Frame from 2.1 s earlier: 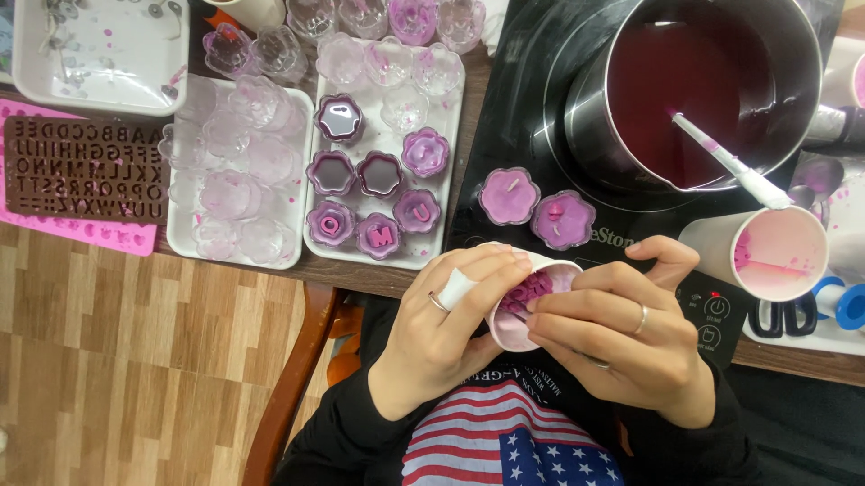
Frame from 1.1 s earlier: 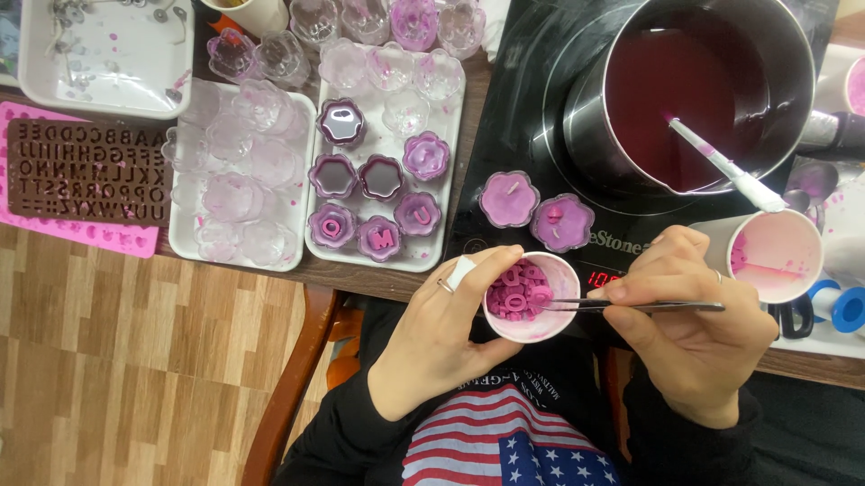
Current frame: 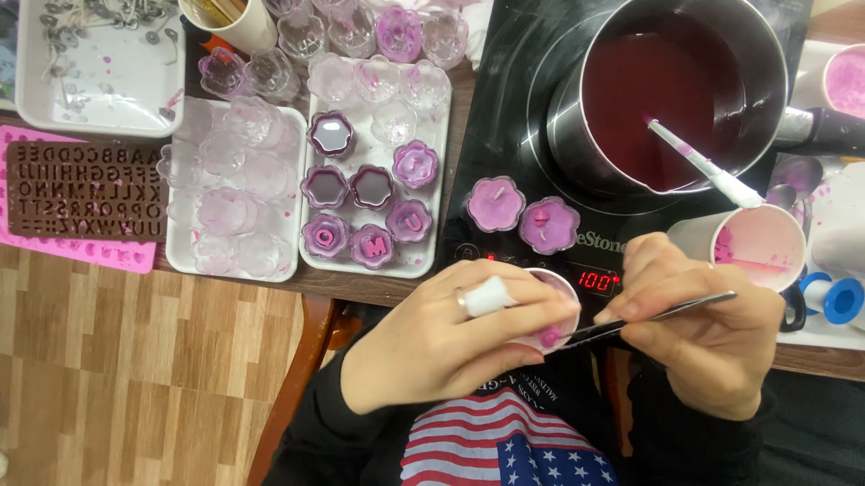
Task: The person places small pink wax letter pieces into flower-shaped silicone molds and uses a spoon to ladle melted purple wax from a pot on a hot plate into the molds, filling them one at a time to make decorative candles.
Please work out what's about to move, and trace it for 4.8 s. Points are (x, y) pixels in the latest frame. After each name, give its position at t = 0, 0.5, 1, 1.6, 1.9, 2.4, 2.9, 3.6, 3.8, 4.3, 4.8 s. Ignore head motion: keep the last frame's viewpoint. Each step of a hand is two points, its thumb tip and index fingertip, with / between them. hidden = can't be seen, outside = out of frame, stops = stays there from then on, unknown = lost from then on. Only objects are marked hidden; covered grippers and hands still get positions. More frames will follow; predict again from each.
metal tweezers: (646, 316) (644, 306) (648, 279) (638, 239) (628, 231) (643, 228) (631, 228) (649, 289) (587, 301) (568, 297) (580, 324)
small pink wax heart: (550, 335) (545, 333) (553, 279) (560, 230) (557, 226) (567, 227) stops
left hand: (543, 364)/(559, 308) (561, 355)/(550, 319) (574, 322)/(565, 266) (547, 296)/(524, 248) (547, 298)/(525, 250) (547, 297)/(523, 252) (543, 295)/(523, 250) (530, 283)/(516, 250) (521, 275)/(511, 244) (527, 276)/(516, 245) (539, 274)/(537, 245)
right hand: (627, 333)/(635, 311) (640, 319)/(638, 309) (647, 282)/(644, 277) (624, 239)/(633, 225) (612, 230)/(617, 219) (622, 222)/(633, 215) (605, 228)/(616, 221) (609, 294)/(632, 271) (560, 310)/(575, 288) (621, 308)/(608, 285) (556, 271)/(585, 214)

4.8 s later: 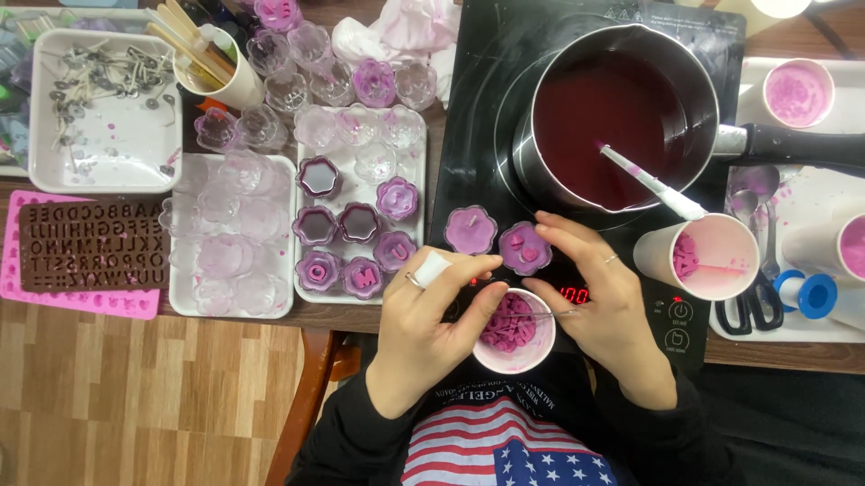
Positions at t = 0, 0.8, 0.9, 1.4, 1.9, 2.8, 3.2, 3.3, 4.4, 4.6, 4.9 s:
flower-shaped mold with purple candle: (524, 248) (609, 297) (622, 314) (641, 305) (571, 250) (539, 216) (532, 217) (530, 212) (549, 188) (553, 186) (569, 176)
long metal spoon with white handle: (651, 182) (651, 182) (651, 182) (651, 182) (651, 182) (632, 180) (687, 183) (695, 183) (711, 180) (727, 180) (742, 184)
small pink wax heart: (528, 254) (613, 303) (626, 320) (638, 312) (570, 259) (541, 229) (534, 231) (533, 226) (548, 202) (555, 200) (573, 189)
left hand: (502, 285)/(495, 259) (516, 291)/(508, 261) (519, 295)/(514, 265) (600, 338)/(607, 248) (550, 287)/(555, 206) (530, 263)/(528, 184) (538, 267)/(518, 186) (534, 261)/(513, 184) (552, 238)/(529, 161) (556, 235)/(534, 158) (570, 227)/(546, 149)
right hand: (525, 281)/(542, 227) (592, 322)/(639, 276) (602, 340)/(658, 295) (593, 334)/(686, 281) (698, 249)/(746, 234) (650, 202)/(664, 170) (769, 205)/(770, 186) (780, 201)/(768, 192) (849, 211)/(828, 211) outside/(853, 217) outside

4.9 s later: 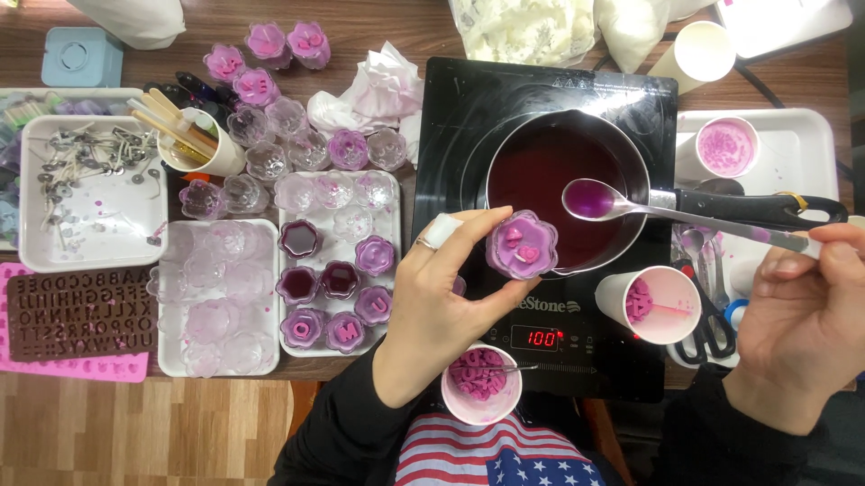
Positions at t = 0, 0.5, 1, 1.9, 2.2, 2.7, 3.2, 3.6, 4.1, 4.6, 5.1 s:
long metal spoon with white handle: (692, 220) (681, 231) (682, 239) (711, 212) (700, 207) (686, 212) (682, 212) (681, 213) (682, 222) (676, 245) (678, 271)
left hand: (533, 278)/(505, 211) (545, 273)/(520, 202) (543, 271)/(517, 203) (543, 270)/(519, 209) (538, 274)/(518, 209) (538, 276)/(519, 213) (520, 268)/(512, 213) (513, 271)/(503, 215) (529, 277)/(506, 209) stops
right hand: (832, 255)/(810, 262) (823, 259)/(797, 266) (825, 282)/(802, 282) (857, 274)/(831, 275) (828, 266)/(809, 264) (808, 263)/(791, 261) (807, 259)/(787, 262) (807, 260)/(786, 261) (825, 281)/(806, 282) (834, 306)/(806, 299) (844, 345)/(812, 328)

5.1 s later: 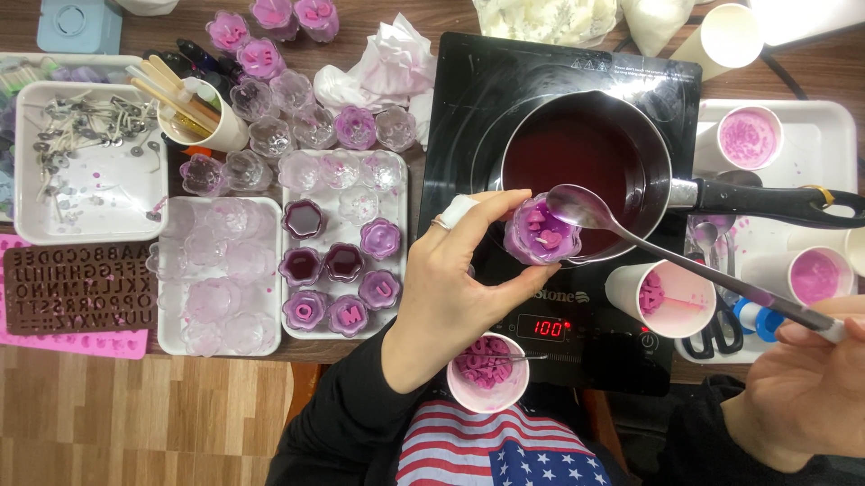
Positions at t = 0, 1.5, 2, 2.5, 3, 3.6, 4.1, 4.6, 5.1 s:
flower-shaped mold with purple candle: (542, 231) (549, 237) (549, 240) (548, 244) (547, 250) (544, 248) (545, 256) (551, 262) (547, 271)
long metal spoon with white handle: (689, 265) (711, 187) (699, 192) stops
small pink wax heart: (550, 238) (554, 247) (552, 252) (554, 254) (551, 260) (546, 257) (548, 265) (554, 275) (554, 281)
left hand: (550, 267)/(524, 195) (552, 272)/(528, 201) (553, 282)/(529, 201) (550, 283)/(533, 206) (538, 285)/(533, 214) (531, 278)/(527, 212) (543, 286)/(531, 213) (550, 308)/(538, 226) (548, 316)/(542, 232)
right hand: (859, 345)/(826, 326) (847, 265)/(827, 258) (827, 261)/(809, 252) (827, 261)/(806, 254) (827, 261)/(806, 255) (821, 261)/(801, 255) stops

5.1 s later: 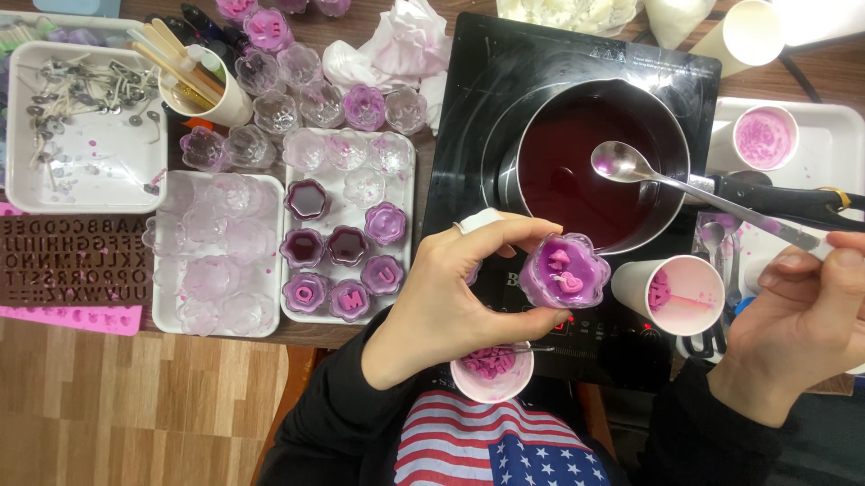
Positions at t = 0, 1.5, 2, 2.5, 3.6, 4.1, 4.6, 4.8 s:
flower-shaped mold with purple candle: (564, 271) (544, 262) (538, 263) (548, 266) (551, 260) (551, 265) (546, 265) (542, 259)
small pink wax heart: (570, 282) (552, 270) (550, 272) (554, 276) (553, 269) (554, 275) (549, 275) (545, 270)
left hand: (562, 318)/(560, 231) (537, 289)/(541, 234) (540, 299)/(539, 226) (546, 309)/(540, 228) (546, 293)/(540, 224) (543, 295)/(538, 234) (546, 294)/(536, 234) (538, 287)/(529, 231)

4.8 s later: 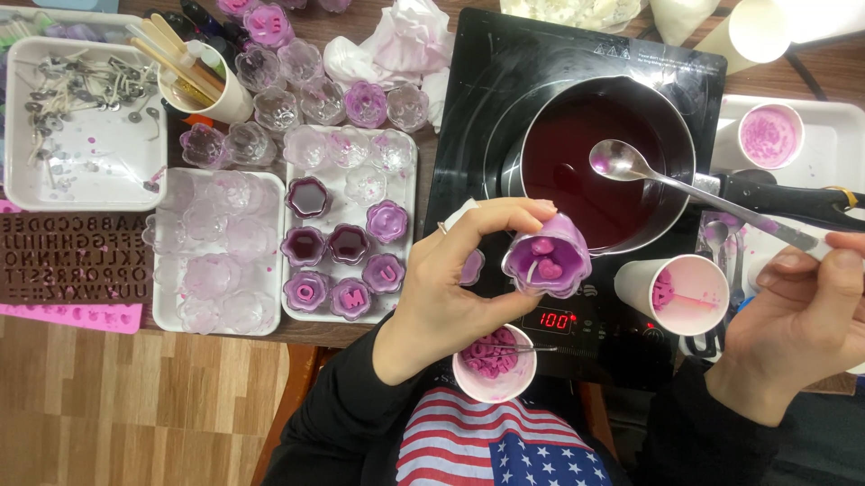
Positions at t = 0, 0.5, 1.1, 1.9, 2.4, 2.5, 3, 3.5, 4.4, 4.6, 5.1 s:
flower-shaped mold with purple candle: (546, 258) (536, 246) (529, 244) (527, 248) (535, 255) (536, 259) (550, 264) (543, 258) (537, 248) (542, 243) (555, 233)
long metal spoon with white handle: (704, 196) (704, 198) (703, 195) (699, 192) (698, 192) (698, 192) (680, 213) (690, 205) (688, 196) (706, 195) (717, 234)
small pink wax heart: (549, 269) (544, 253) (537, 251) (535, 255) (536, 266) (539, 270) (551, 276) (546, 268) (543, 256) (547, 251) (561, 242)
left hand: (541, 286)/(533, 229) (531, 272)/(528, 211) (522, 269)/(526, 215) (522, 273)/(522, 220) (537, 279)/(525, 218) (539, 283)/(522, 225) (550, 300)/(541, 223) (544, 288)/(536, 220) (538, 277)/(528, 217) (543, 279)/(534, 205) (565, 269)/(525, 179)
right hand: (834, 271)/(812, 262) (830, 271)/(811, 260) (832, 269)/(811, 259) (826, 264)/(806, 254) (821, 263)/(800, 253) (821, 261)/(802, 251) (762, 248)/(756, 239) (793, 234)/(777, 236) (814, 252)/(796, 243) (839, 252)/(814, 250) outside/(822, 319)

